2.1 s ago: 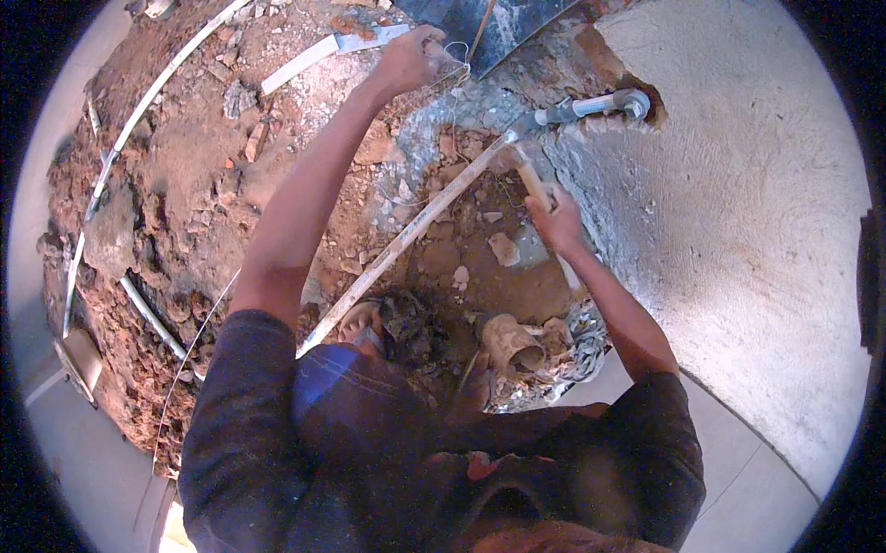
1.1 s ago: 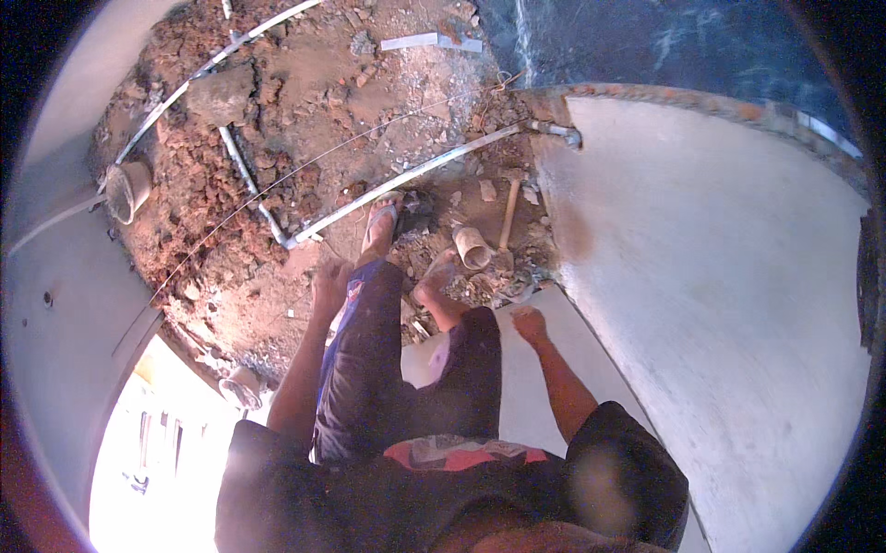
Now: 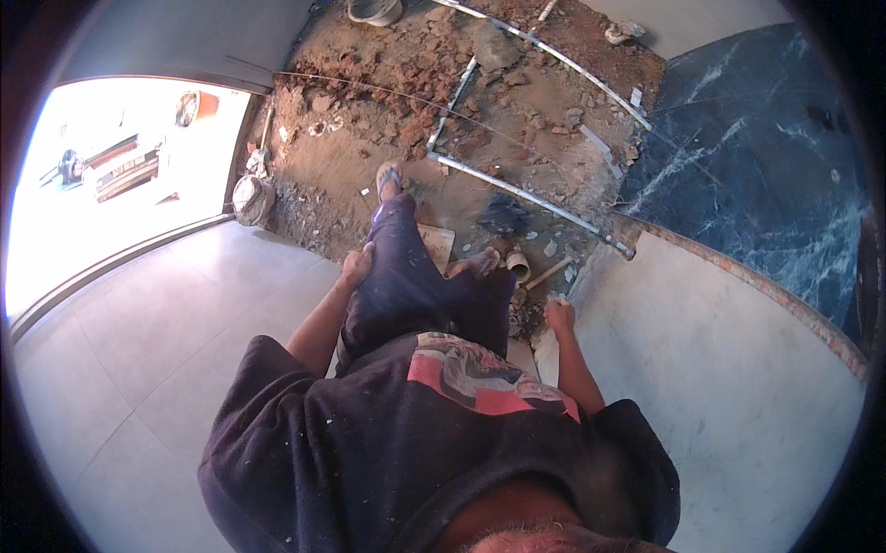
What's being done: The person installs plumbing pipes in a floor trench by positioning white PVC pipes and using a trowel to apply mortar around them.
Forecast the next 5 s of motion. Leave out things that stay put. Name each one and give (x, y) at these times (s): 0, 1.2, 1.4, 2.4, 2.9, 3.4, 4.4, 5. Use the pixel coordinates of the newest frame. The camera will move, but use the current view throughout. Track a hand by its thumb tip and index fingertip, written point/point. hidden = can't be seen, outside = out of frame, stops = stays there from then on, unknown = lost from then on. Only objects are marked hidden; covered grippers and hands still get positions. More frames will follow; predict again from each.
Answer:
pointed masonry trowel: hidden hidden hidden hidden (473, 157) (473, 145) (444, 103) (407, 143)
thin white string line: (446, 109) (446, 109) (446, 109) (446, 109) (502, 134) (495, 124) (482, 119) (475, 118)
left hand: (372, 241)/(368, 256) (307, 227)/(313, 229) (296, 229)/(300, 229) (416, 95)/(423, 90) (416, 98)/(419, 93) stops
right hand: (549, 299)/(547, 303) (438, 226)/(441, 236) (430, 239)/(429, 246) (407, 233)/(406, 237) (473, 179)/(481, 172) (473, 167)/(483, 164) (450, 120)/(461, 118) (423, 154)/(432, 155)

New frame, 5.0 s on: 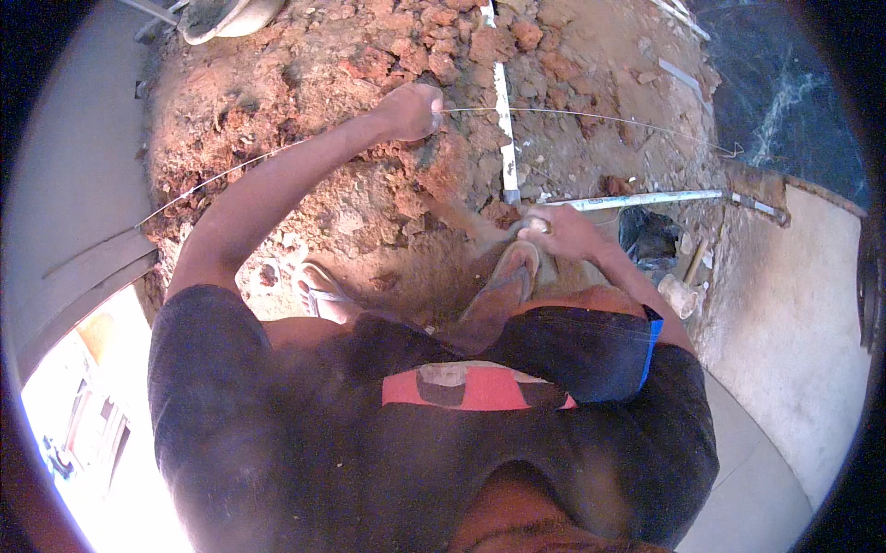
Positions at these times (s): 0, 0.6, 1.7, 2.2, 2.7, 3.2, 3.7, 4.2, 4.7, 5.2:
pointed masonry trowel: (468, 221) (475, 138) (451, 141) (465, 149) (466, 129) (473, 131) (466, 56) (539, 4) (375, 144) (459, 23)
thin white string line: (464, 109) (460, 107) (455, 112) (463, 109) (462, 103) (454, 119) (445, 125) (320, 154) stops
left hand: (435, 115)/(433, 110) (440, 113)/(436, 105) (437, 123)/(438, 113) (436, 119)/(438, 109) (433, 110)/(431, 97) (422, 109)/(419, 105) (372, 138)/(368, 133) (328, 148)/(330, 127) (343, 246)/(340, 238) (273, 215)/(267, 210)
right hand: (525, 234)/(531, 220) (512, 137)/(527, 132) (483, 148)/(498, 137) (507, 155)/(522, 151) (506, 125)/(525, 130) (534, 144)/(549, 139) (510, 72)/(523, 70) (567, 24)/(581, 25) (427, 137)/(445, 144) (491, 26)/(514, 22)

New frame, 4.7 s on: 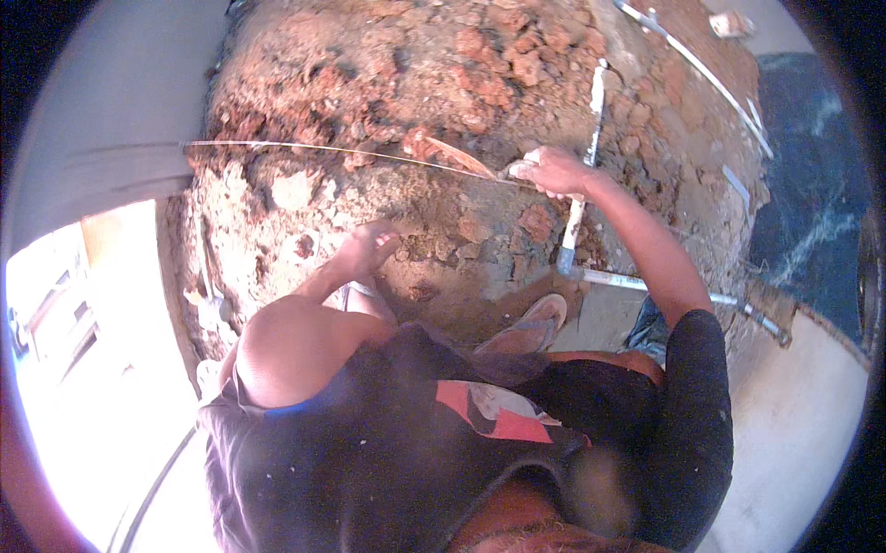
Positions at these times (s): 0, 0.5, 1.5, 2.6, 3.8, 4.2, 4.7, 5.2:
pointed masonry trowel: (464, 159) (580, 78) (484, 69) (377, 162) (367, 100) (356, 101) (250, 16) (255, 35)
left hand: (398, 244)/(396, 235) (338, 187)/(332, 179) (315, 143)/(320, 139) (288, 143)/(297, 137) (282, 179)/(264, 169) (321, 149)/(304, 136) (327, 142)/(306, 127) (302, 152)/(292, 143)
right hand: (516, 173)/(527, 184) (609, 93)/(627, 96) (524, 82)/(545, 80) (422, 150)/(435, 148) (419, 110)/(427, 91) (407, 113)/(414, 91) (257, 61)/(263, 24) (261, 65)/(267, 47)

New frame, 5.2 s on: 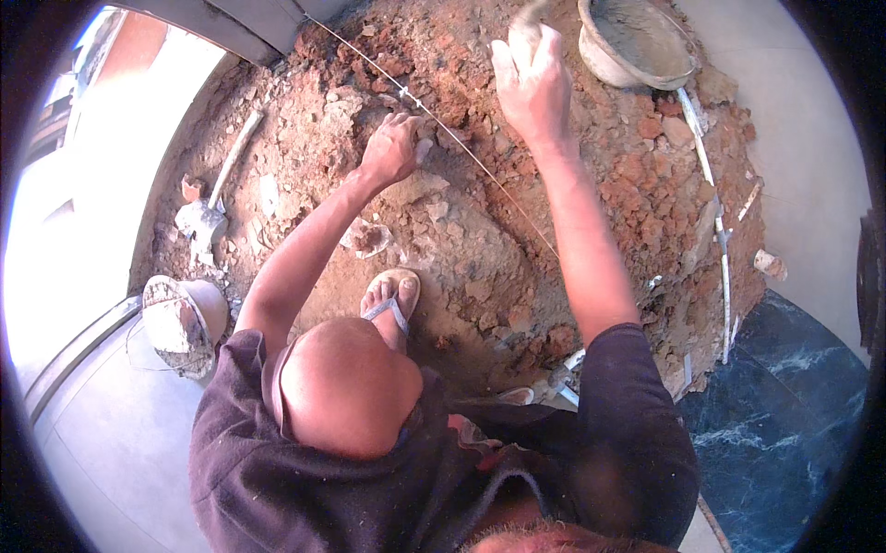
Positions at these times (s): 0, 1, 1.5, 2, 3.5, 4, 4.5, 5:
pointed masonry trowel: (530, 17) (438, 109) (450, 60) (600, 41) (514, 177) (495, 150) (469, 137) (472, 123)
left hand: (426, 141)/(420, 121) (403, 99)/(400, 92) (402, 106)/(402, 98) (393, 112)/(389, 109) (446, 148)/(433, 92) (439, 135)/(423, 87) (438, 126)/(414, 76) (446, 121)/(427, 71)
right hand: (506, 50)/(520, 36) (472, 168)/(478, 155) (474, 116)/(480, 95) (561, 115)/(581, 101) (530, 238)/(536, 237) (516, 205)/(522, 197) (482, 175)/(484, 177) (489, 163)/(484, 152)

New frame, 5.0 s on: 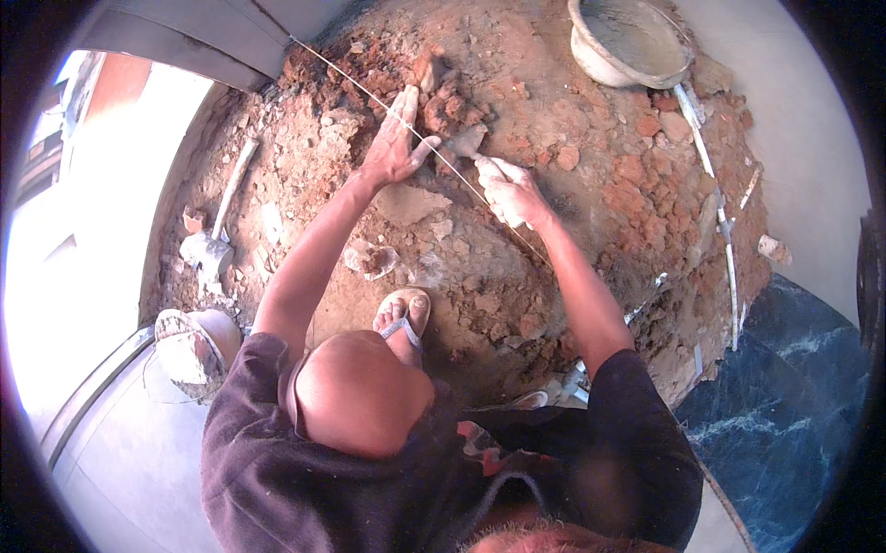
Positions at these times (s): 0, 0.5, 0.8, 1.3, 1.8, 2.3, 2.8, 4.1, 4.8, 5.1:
pointed masonry trowel: (465, 138) (611, 155) (474, 144) (420, 104) (496, 76) (654, 294) (690, 394) hidden hidden hidden
thin white string line: (482, 196) (482, 196) (482, 196) (482, 196) (482, 196) (482, 196) (482, 196) (482, 196) (629, 362) (649, 381)
left hand: (438, 140)/(414, 90) (399, 108)/(394, 101) (390, 91)/(389, 49) (383, 117)/(391, 57) (439, 78)/(465, 17) (716, 197)/(744, 176) (659, 278)/(676, 269) (707, 390)/(710, 382) (677, 401)/(677, 396) (671, 412)/(669, 409)
right hand: (485, 178)/(480, 166) (627, 202)/(607, 187) (508, 183)/(507, 181) (424, 133)/(431, 142) (501, 129)/(502, 121) (741, 283)/(744, 281) (655, 424)/(661, 421) (653, 421)/(649, 423) (661, 409)/(659, 405) (660, 425)/(657, 420)

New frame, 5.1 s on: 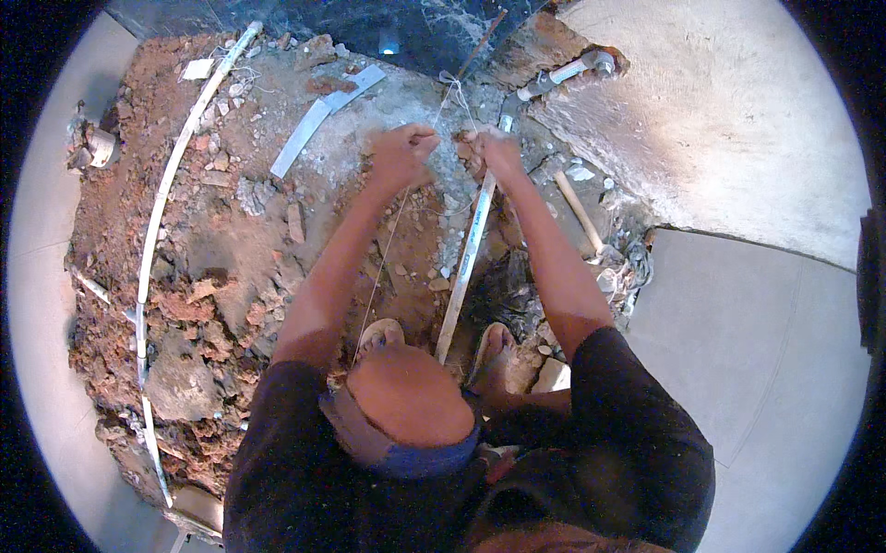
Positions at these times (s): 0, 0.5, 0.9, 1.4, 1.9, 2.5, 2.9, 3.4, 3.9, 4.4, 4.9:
thin white string line: (377, 279) (370, 297) (372, 308) (365, 307) (372, 301) stops
left hand: (435, 143)/(431, 137) (464, 125)/(466, 120) (491, 131)/(495, 127) (465, 122)/(461, 118) (458, 94)/(458, 83) (455, 85)/(455, 83) (462, 83)/(456, 85) (452, 81)/(450, 83) (453, 77)/(447, 79) (453, 74)/(447, 78) (452, 88)/(451, 84)
right hand: (475, 135)/(468, 141) (481, 197)/(477, 205) (520, 168)/(516, 169) (468, 92)/(471, 102) (479, 92)/(478, 98) (470, 105)/(469, 103) (466, 104)/(464, 103) (480, 97)/(480, 99) (470, 113)/(470, 116) (483, 104)/(476, 104) (471, 116)/(467, 121)

